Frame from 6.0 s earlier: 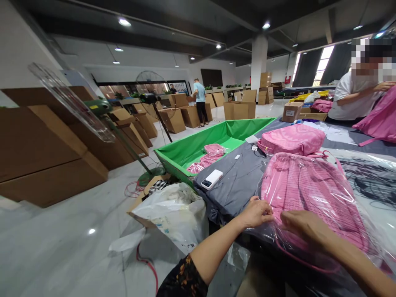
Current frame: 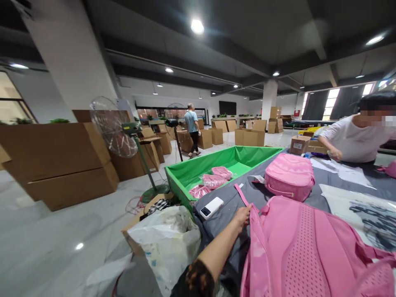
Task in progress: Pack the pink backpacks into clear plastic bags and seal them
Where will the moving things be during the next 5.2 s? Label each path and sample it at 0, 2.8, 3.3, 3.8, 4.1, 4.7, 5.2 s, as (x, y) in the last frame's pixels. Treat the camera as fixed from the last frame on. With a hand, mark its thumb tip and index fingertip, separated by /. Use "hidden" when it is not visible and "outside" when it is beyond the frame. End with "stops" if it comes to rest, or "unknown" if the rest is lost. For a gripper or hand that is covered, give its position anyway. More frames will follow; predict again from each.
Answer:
pink camouflage backpack: (309, 252) (311, 258) (311, 266) (314, 279) (304, 255) (307, 296) (306, 293)
left hand: (253, 203)/(254, 210) (350, 291)/(339, 285) unknown

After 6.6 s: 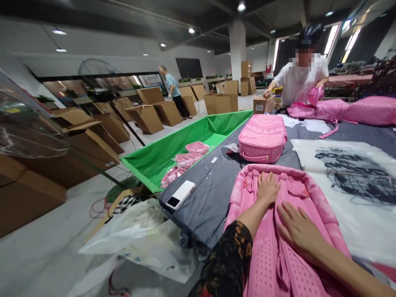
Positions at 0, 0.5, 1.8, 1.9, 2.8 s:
pink camouflage backpack: (282, 231) (281, 231) (286, 241) (282, 234) (287, 233)
left hand: (280, 182)/(276, 173) (291, 271)/(278, 272) (313, 265)/(291, 219) (315, 253)/(294, 210) (311, 249)/(295, 214)
right hand: (280, 217)/(276, 203) (280, 209)/(277, 198) (302, 216)/(295, 205) (305, 211)/(298, 204) unknown

